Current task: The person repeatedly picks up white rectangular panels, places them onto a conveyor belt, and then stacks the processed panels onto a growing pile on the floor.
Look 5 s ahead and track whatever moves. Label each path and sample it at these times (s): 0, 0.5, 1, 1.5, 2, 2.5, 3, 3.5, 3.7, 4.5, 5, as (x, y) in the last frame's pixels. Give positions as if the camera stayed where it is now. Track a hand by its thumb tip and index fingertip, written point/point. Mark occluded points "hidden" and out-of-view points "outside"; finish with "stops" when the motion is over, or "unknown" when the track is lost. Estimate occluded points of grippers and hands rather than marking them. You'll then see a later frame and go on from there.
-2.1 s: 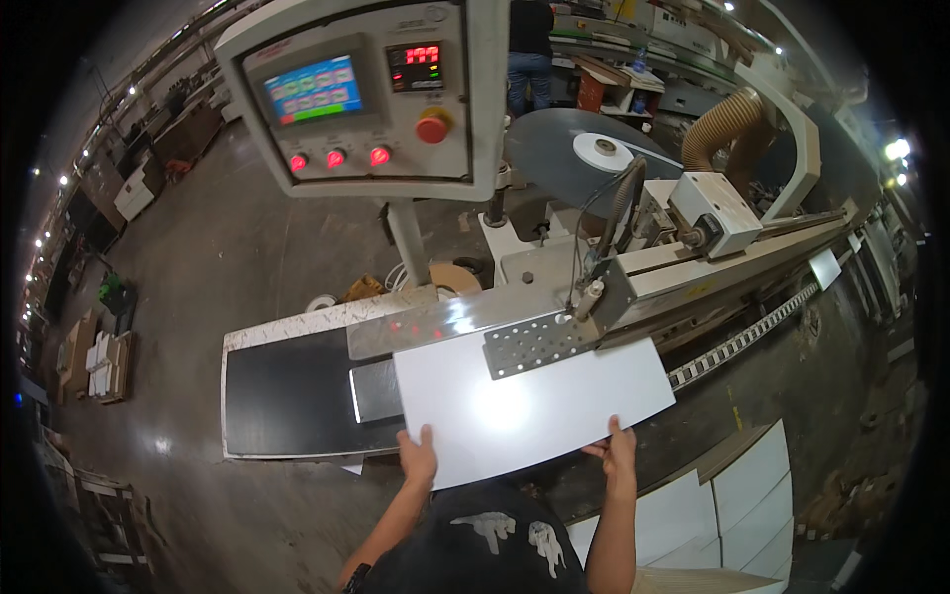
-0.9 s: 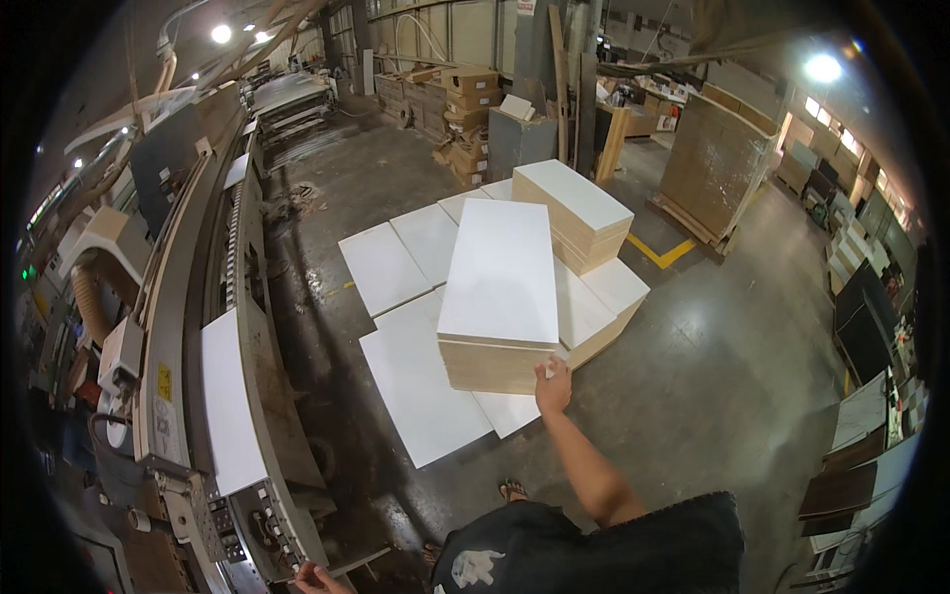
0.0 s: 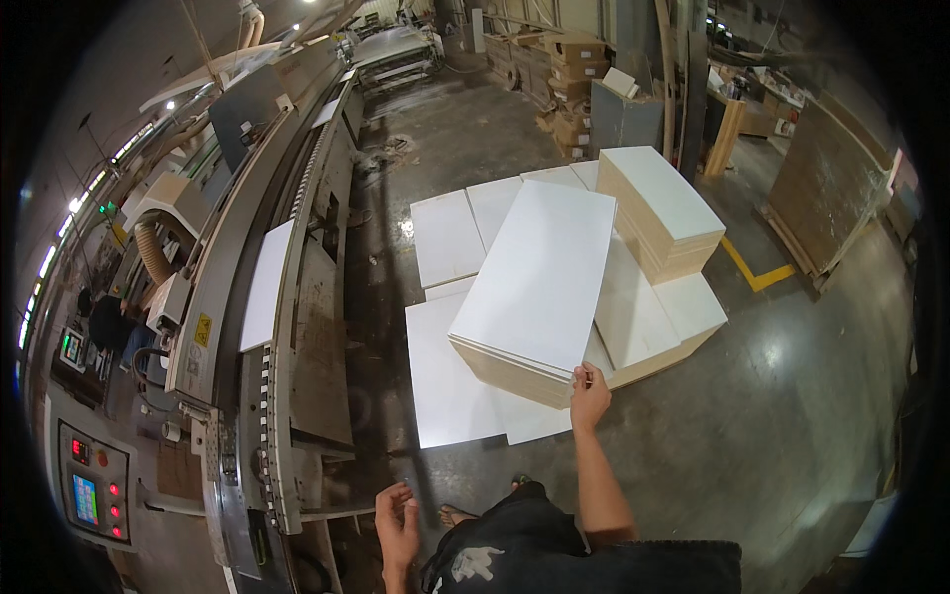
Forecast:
white rectangular panel: (539, 273) (543, 285) (508, 393) (342, 511) (274, 572) (266, 556) (248, 528) (240, 479) (261, 472) (258, 240) (258, 240)
left hand: (411, 501)/(406, 492) (439, 486)/(440, 477) (429, 457)/(431, 460) (314, 579)/(326, 579) outside outside outside (295, 584)/(303, 591) (287, 559)/(294, 563) (267, 509)/(266, 505) (254, 503)/(250, 498)
right hand: (580, 368)/(585, 367) (582, 375)/(584, 389) (554, 452)/(544, 455) (456, 484)/(457, 487) (331, 524)/(334, 524) (306, 519)/(310, 486) (310, 504)/(314, 470) (305, 457)/(311, 429) (298, 431)/(302, 401) (275, 460)/(306, 451) (490, 420)/(515, 413)

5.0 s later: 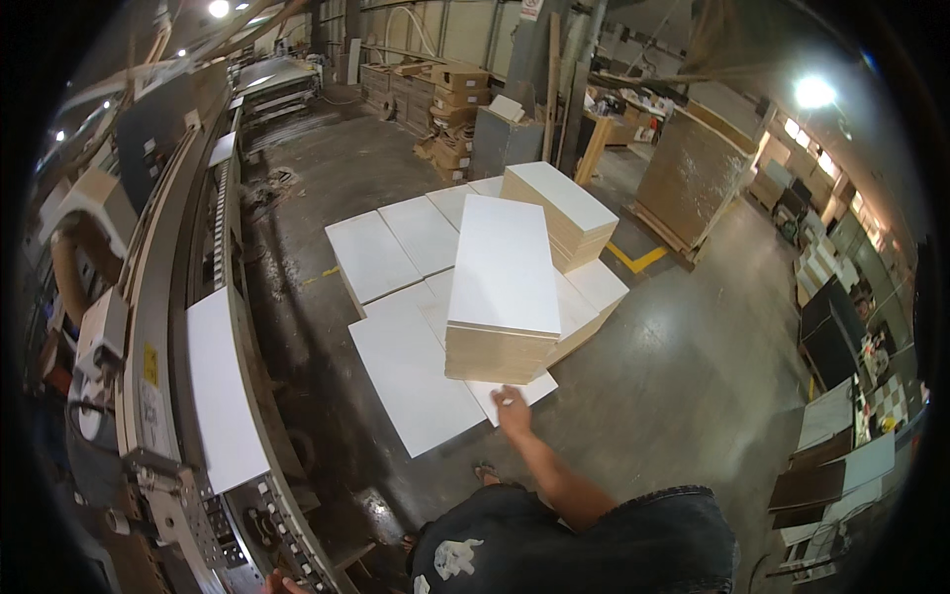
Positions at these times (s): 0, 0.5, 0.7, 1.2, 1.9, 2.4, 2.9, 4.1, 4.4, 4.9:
white rectangular panel: (505, 264) (494, 266) (495, 266) (492, 271) (506, 327) (439, 438) outside (280, 584) (275, 562) (270, 510)
left hand: (282, 578)/(270, 574) (407, 465)/(386, 462) (439, 448)/(417, 446) (469, 418)/(456, 413) (474, 414)/(466, 419) (392, 543)/(397, 544) outside outside outside outside
right hand: (492, 394)/(508, 383) (541, 344)/(550, 325) (541, 346)/(550, 326) (543, 331)/(544, 327) (516, 434)/(513, 436) (518, 396)/(497, 404) (381, 560)/(379, 559) (327, 534)/(343, 521) (313, 508)/(324, 491) (264, 449)/(277, 460)

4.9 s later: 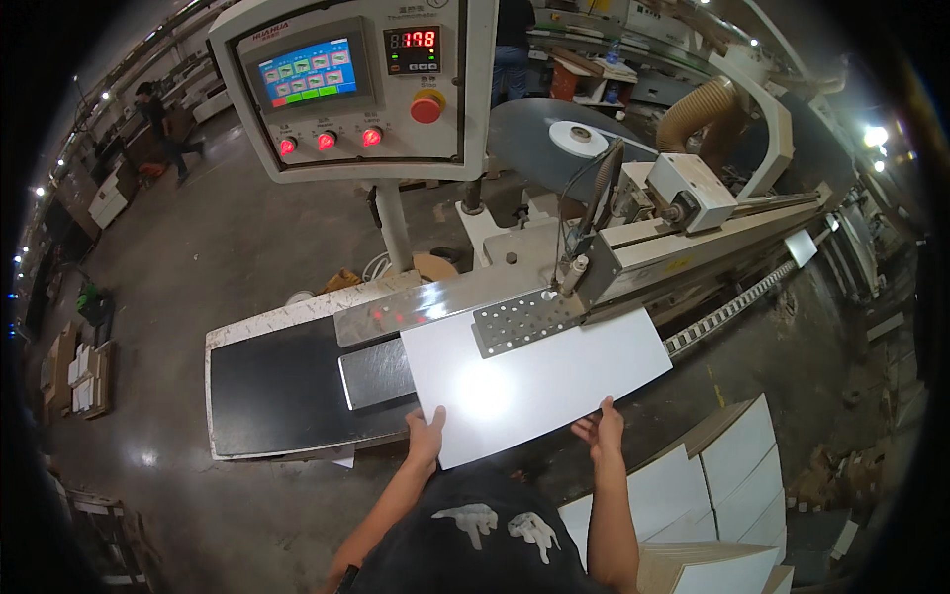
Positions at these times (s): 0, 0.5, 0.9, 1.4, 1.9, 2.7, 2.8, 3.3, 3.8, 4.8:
white rectangular panel: (531, 377) (758, 315) stops
white rectangular panel: (727, 573) (727, 573) (727, 573) (704, 586) outside (556, 561) (529, 538) (393, 447) (398, 411) (474, 394)
left hand: (437, 410)/(425, 410) (440, 431)/(439, 419) (478, 438)/(480, 424) (550, 564)/(547, 558) outside (453, 516)/(449, 519) (401, 504)/(402, 513) (277, 474)/(286, 482) (292, 446)/(290, 447) (330, 435)/(324, 434)
right hand: (605, 398)/(590, 405) (581, 459)/(556, 449) outside outside outside outside outside/(541, 588) (457, 491)/(450, 496) (460, 450)/(461, 452) (523, 428)/(523, 440)

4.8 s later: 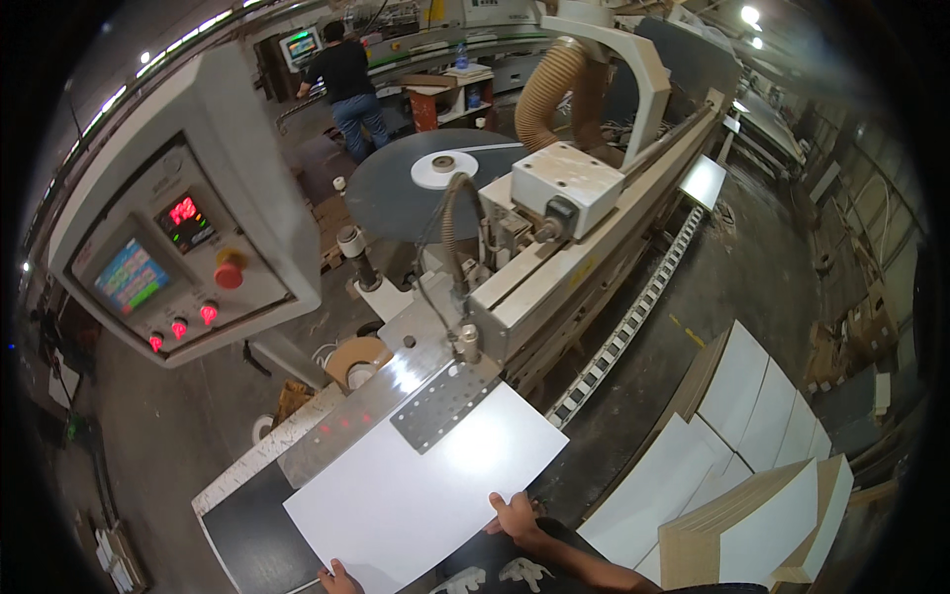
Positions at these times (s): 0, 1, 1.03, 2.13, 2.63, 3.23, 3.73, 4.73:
white rectangular panel: (427, 487) (526, 403) (697, 276) stops
white rectangular panel: (769, 527) (769, 527) (769, 527) (770, 541) (773, 539) outside outside (347, 560)
left hand: (332, 560)/(328, 560) (409, 523)/(409, 516) (409, 527)/(411, 520) outside outside (617, 593)/outside outside (320, 572)/(314, 570)
right hand: (492, 494)/(501, 500) (510, 503)/(483, 511) (517, 499)/(487, 505) outside outside/(708, 593) outside outside (458, 515)/(461, 509)

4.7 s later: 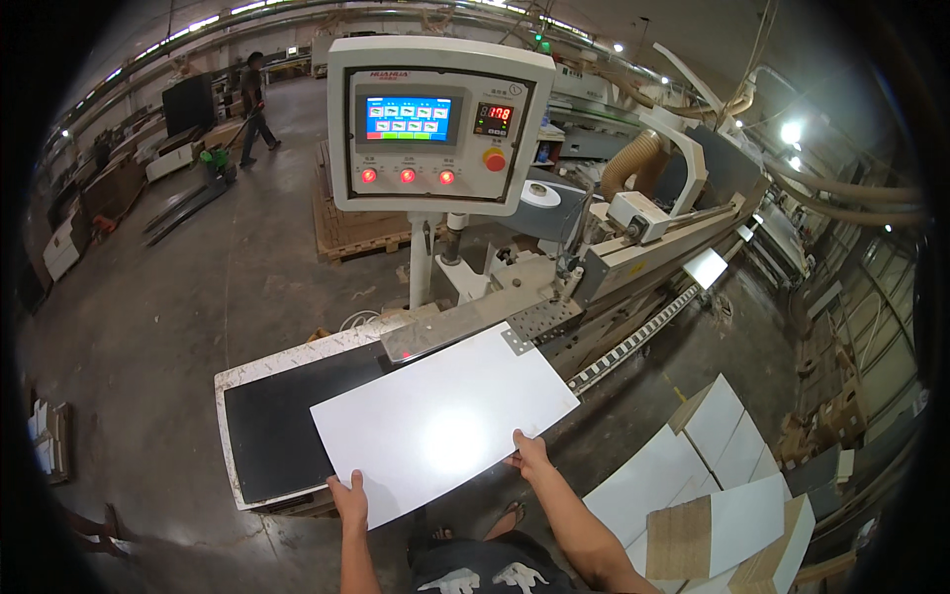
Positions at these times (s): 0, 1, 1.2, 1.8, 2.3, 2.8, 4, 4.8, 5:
white rectangular panel: (445, 420) (509, 387) (514, 389) (705, 283) stops
white rectangular panel: (745, 523) (745, 523) (745, 523) hidden hidden hidden (735, 518) (638, 488) (586, 461)
left hand: (355, 474)/(343, 474) (396, 456)/(380, 453) (419, 444)/(401, 446) (480, 414)/(456, 415) (471, 413)/(448, 402) (554, 394)/(539, 370) (696, 528)/(682, 537) (580, 484)/(568, 492) (525, 481)/(518, 491)
right hand: (515, 432)/(513, 433) (547, 415)/(552, 431) (562, 403)/(569, 415) (581, 410)/(565, 432) (578, 500)/(573, 512) (671, 445)/(642, 447) outside/(809, 593) (664, 546)/(647, 544) (639, 504)/(621, 504)

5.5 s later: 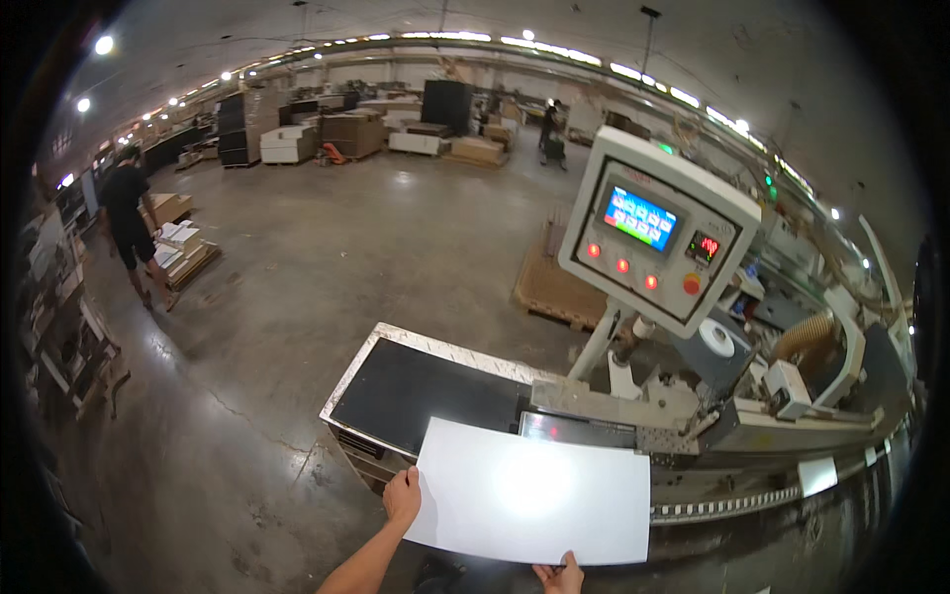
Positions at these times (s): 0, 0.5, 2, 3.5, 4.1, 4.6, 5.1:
white rectangular panel: (531, 497) (536, 477) (631, 484) (753, 477) stops
left hand: (411, 471)/(409, 484) (442, 456)/(423, 448) (588, 475)/(565, 471) (622, 513)/(621, 505) outside/(544, 593) outside outside
right hand: (569, 551)/(555, 551) (574, 520)/(565, 523) (658, 522)/(635, 533) (653, 590)/(643, 588) outside outside outside

